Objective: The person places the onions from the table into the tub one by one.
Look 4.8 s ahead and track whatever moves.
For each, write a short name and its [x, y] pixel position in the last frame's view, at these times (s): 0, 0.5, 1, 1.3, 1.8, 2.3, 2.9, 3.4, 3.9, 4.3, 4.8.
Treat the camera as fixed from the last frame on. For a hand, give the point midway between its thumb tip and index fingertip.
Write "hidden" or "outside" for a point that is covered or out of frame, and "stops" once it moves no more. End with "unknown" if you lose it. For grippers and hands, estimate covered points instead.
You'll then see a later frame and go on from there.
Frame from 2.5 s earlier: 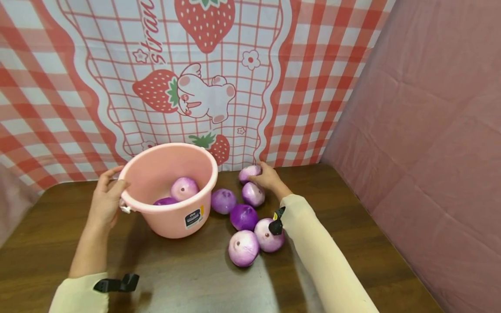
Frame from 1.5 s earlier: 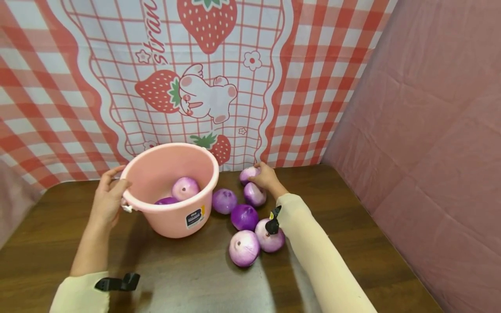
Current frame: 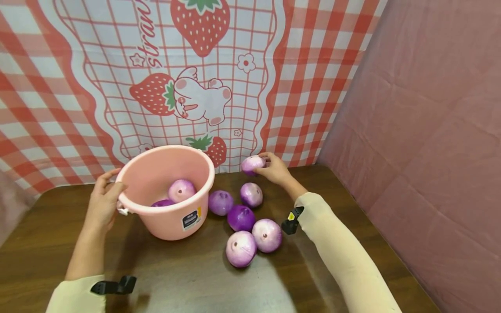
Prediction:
pale purple onion: [253, 165] [251, 162] [248, 159] [246, 157] [245, 153] [243, 150] [232, 149] [220, 152] [202, 158] [190, 161] [180, 166]
right hand: [261, 163] [260, 158] [257, 156] [255, 155] [255, 151] [253, 147] [245, 145] [231, 149] [214, 154] [203, 158] [193, 162]

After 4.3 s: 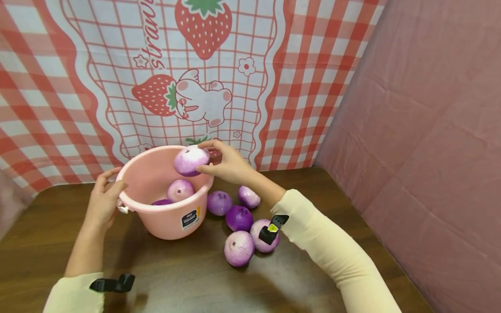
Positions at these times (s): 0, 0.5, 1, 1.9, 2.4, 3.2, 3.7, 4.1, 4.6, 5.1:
pale purple onion: [191, 161] [181, 166] [171, 170] [162, 172] [156, 177] hidden hidden hidden hidden hidden
right hand: [204, 158] [194, 162] [182, 166] [172, 167] [166, 171] [177, 161] [211, 153] [230, 157] [251, 168] [266, 184]

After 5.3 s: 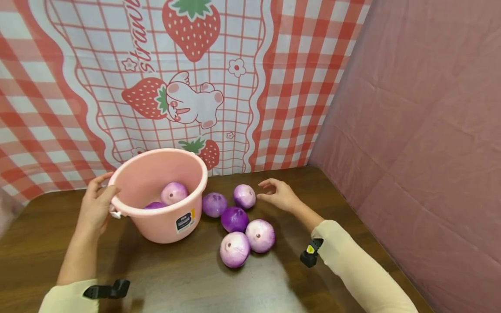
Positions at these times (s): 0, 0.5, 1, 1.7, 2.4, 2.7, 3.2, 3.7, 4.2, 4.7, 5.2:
pale purple onion: [260, 236] [260, 236] [260, 236] [260, 236] [266, 220] [266, 212] [259, 187] [248, 175] [231, 170] [214, 167] [201, 164]
right hand: [263, 190] [265, 208] [265, 226] [263, 232] [270, 215] [271, 207] [264, 183] [253, 172] [237, 165] [220, 162] [208, 159]

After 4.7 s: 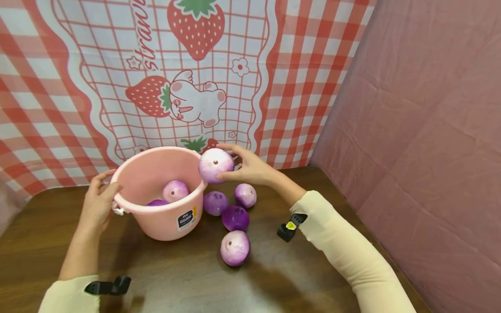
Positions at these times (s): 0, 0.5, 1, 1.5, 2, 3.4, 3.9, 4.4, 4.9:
pale purple onion: [216, 166] [204, 163] [190, 161] [175, 166] [167, 170] [148, 173] [151, 176] [153, 176] [155, 181]
right hand: [222, 160] [211, 158] [198, 156] [182, 160] [175, 164] [153, 170] [155, 171] [157, 172] [159, 176]

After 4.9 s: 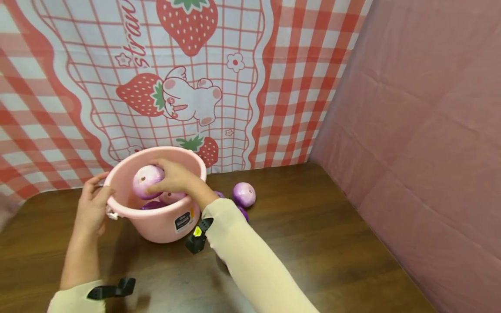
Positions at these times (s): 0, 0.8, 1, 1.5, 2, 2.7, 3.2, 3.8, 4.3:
pale purple onion: [149, 183] [155, 198] [153, 198] [162, 195] stops
right hand: [154, 177] [154, 181] [154, 183] [155, 181] [155, 181] [153, 180] [152, 178] [152, 167] [160, 161]

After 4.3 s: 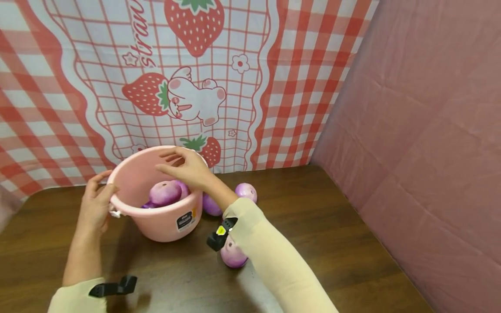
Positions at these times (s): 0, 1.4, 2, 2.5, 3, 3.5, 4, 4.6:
right hand: [164, 160] [230, 159] [249, 171] [257, 182] [259, 190] [257, 193] [253, 191] [252, 191]

